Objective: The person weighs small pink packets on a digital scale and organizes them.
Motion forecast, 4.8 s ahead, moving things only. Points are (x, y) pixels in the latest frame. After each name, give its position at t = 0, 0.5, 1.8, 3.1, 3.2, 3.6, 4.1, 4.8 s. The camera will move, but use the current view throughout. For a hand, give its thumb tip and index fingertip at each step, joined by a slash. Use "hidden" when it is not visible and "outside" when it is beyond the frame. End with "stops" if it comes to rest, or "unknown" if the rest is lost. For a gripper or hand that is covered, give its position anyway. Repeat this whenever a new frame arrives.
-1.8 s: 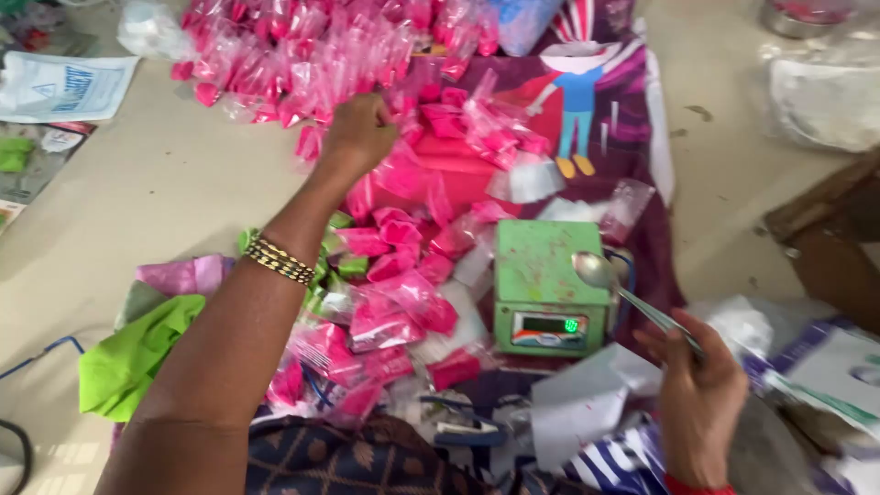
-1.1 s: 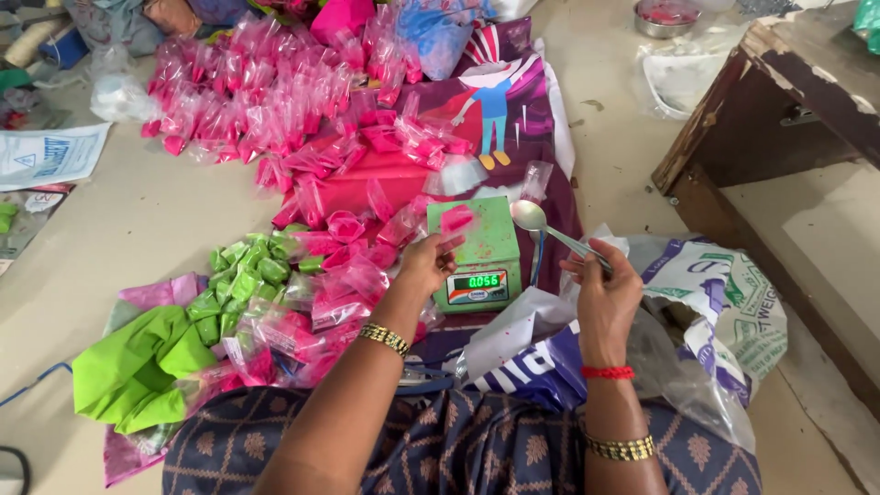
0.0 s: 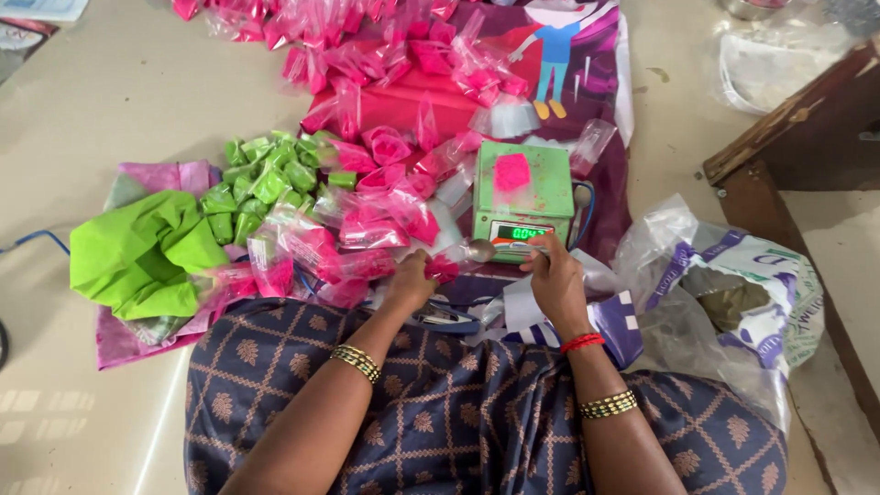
metal spoon: (506, 250) (492, 256) (556, 207) (556, 214) (559, 215) (552, 215) (551, 212) (571, 232)
small pink powder packet: (512, 175) (512, 175) (515, 178) (521, 179) (524, 179) (520, 178) (520, 176) (531, 177)
left hand: (437, 283)/(428, 262) (430, 284)/(425, 259) (498, 191)/(500, 172) (496, 196)/(500, 175) (497, 196)/(501, 175) (499, 202)/(503, 178) (499, 200)/(503, 173) (430, 249)/(430, 224)
right hand: (536, 252)/(532, 242) (506, 261)/(505, 252) (572, 227)/(575, 214) (578, 232)/(575, 225) (580, 232)/(578, 224) (569, 228)/(566, 220) (564, 225)/(563, 215) (597, 249)/(593, 242)

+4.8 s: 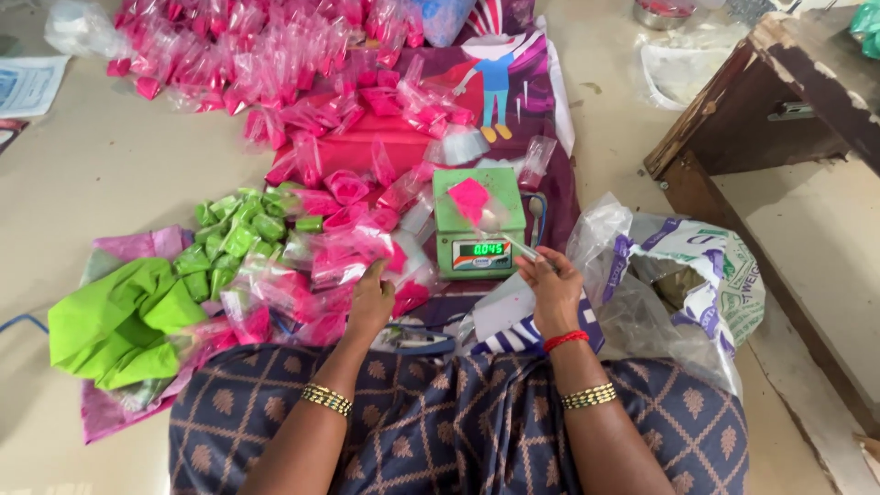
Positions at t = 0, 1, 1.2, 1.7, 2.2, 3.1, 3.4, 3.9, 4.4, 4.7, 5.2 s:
metal spoon: (514, 243) (525, 263) (512, 263) (483, 266) (457, 272) (535, 246) (517, 224) (502, 223) (508, 228) stops
left hand: (389, 278)/(386, 255) (403, 310)/(387, 285) (403, 311)/(387, 285) (400, 311)/(390, 291) (392, 312)/(392, 289) (395, 312)/(392, 291) (393, 309)/(392, 285) (454, 220)/(456, 195) (446, 219)/(451, 198) (407, 244)/(409, 223) (394, 273)/(392, 255)
right hand: (540, 256)/(536, 250) (562, 283)/(555, 274) (553, 280)/(547, 273) (521, 268)/(512, 266) (490, 276)/(476, 265) (565, 256)/(560, 250) (539, 233)/(538, 227) (523, 235)/(522, 225) (530, 240)/(526, 233) (540, 242)/(537, 237) (537, 240)/(535, 234)

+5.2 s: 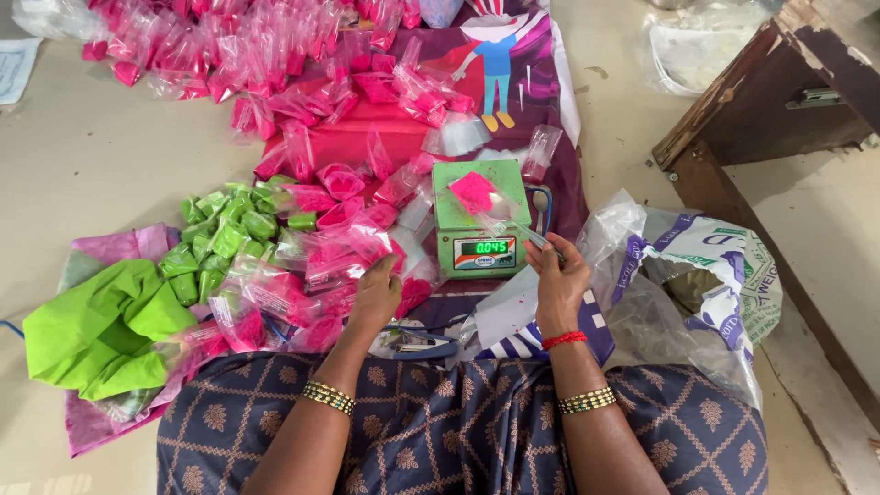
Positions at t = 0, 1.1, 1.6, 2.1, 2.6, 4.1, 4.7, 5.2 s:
metal spoon: (520, 230) (514, 236) (523, 242) (532, 251) (517, 259) (518, 236) (503, 232) (523, 239)
left hand: (395, 276)/(393, 256) (464, 236)/(455, 205) (404, 294)/(393, 269) (403, 309)/(391, 283) (401, 307)/(392, 282) (402, 283)/(399, 254) (457, 219)/(457, 200) (433, 239)/(432, 219)
right hand: (546, 244)/(545, 237) (537, 246)/(532, 240) (553, 258)/(549, 251) (564, 267)/(559, 260) (555, 274)/(547, 267) (545, 247)/(539, 240) (522, 244)/(519, 235) (551, 253)/(546, 247)

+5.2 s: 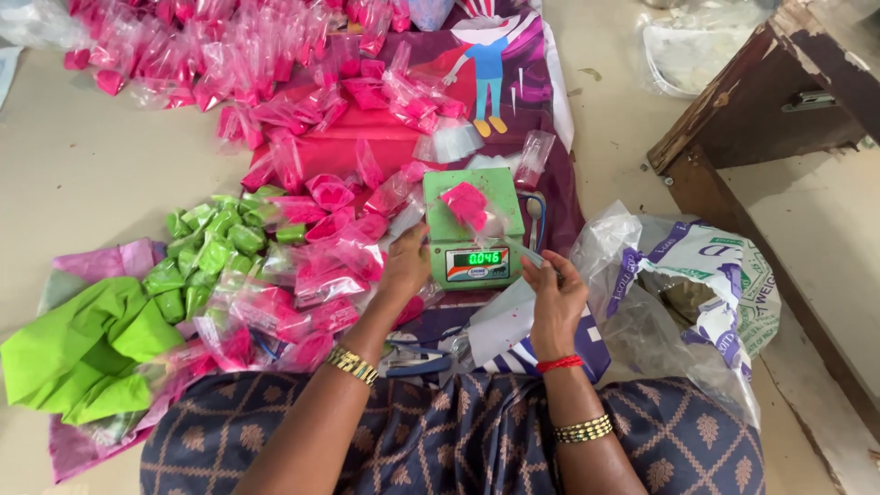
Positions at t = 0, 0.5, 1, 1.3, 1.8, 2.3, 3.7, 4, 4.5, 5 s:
metal spoon: (517, 246) (527, 255) (519, 262) (493, 273) (448, 284) (536, 261) (495, 231) (489, 233) (507, 243) (517, 267)
left hand: (425, 245)/(424, 225) (395, 308)/(383, 283) (394, 311)/(384, 283) (392, 311)/(385, 285) (389, 311)/(385, 290) (379, 313)/(383, 292) (385, 318)/(381, 292) (385, 317)/(381, 292) (386, 321)/(383, 293) (382, 310)/(384, 291)
right hand: (546, 260)/(542, 254) (563, 272)/(557, 266) (564, 280)/(556, 273) (537, 277)/(525, 271) (472, 292)/(461, 280) (574, 270)/(569, 264) (519, 250)/(514, 237) (513, 249)/(507, 239) (537, 261)/(532, 251) (560, 286)/(556, 279)

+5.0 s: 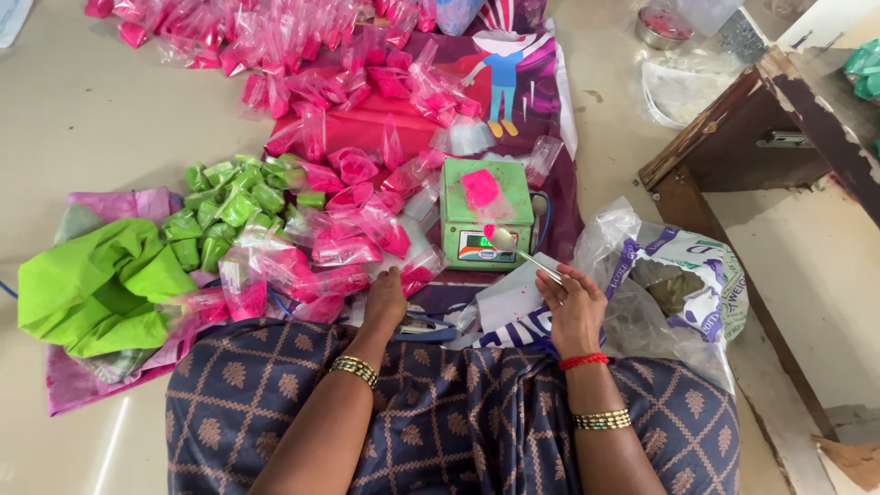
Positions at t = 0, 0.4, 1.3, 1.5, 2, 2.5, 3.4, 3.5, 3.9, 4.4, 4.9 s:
metal spoon: (528, 257) (495, 261) (497, 257) (507, 255) (509, 257) (510, 256) (581, 226) (572, 226) (556, 239) (542, 260) (547, 286)
small pink powder packet: (483, 191) (483, 191) (483, 191) (483, 191) (483, 191) (483, 191) (484, 186) (479, 191) (343, 151) (302, 146) (260, 142)
open clear pouch of pink powder: (417, 276) (417, 277) (420, 274) (441, 291) stops
left hand: (392, 290)/(394, 272) (391, 287)/(396, 272) (393, 289)/(395, 266) (402, 279)/(419, 240) (403, 254)/(402, 252) (346, 233)/(341, 229) (482, 214)/(485, 197) (469, 197)/(471, 183) (324, 108)/(326, 107) (288, 120)/(278, 99) (345, 132)/(339, 124)
right hand: (567, 277)/(563, 270) (533, 266)/(523, 263) (531, 268)/(524, 262) (544, 267)/(536, 260) (548, 271)/(543, 263) (550, 267)/(543, 262) (620, 255)/(616, 247) (611, 252)/(606, 246) (601, 266)/(595, 264) (587, 283)/(578, 275) (592, 312)/(585, 301)

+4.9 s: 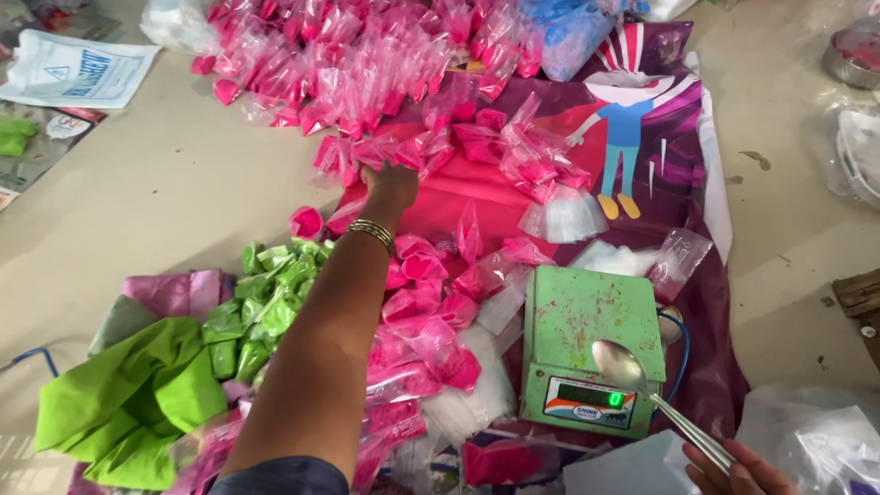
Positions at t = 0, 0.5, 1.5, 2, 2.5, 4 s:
metal spoon: (665, 407) (656, 410) (770, 420) (740, 428) (634, 451) (578, 446)
small pink powder packet: hidden (383, 152) (570, 307) (575, 318) stops
left hand: (412, 193)/(406, 182) (406, 170)/(401, 164) (554, 337)/(554, 314) (459, 442)/(470, 425) (424, 401)/(420, 384) (469, 439)/(479, 418)
right hand: (740, 467)/(726, 443) (733, 470)/(720, 444) outside/(838, 462) (823, 494)/(809, 471) (701, 484)/(693, 464) (636, 449)/(620, 436)

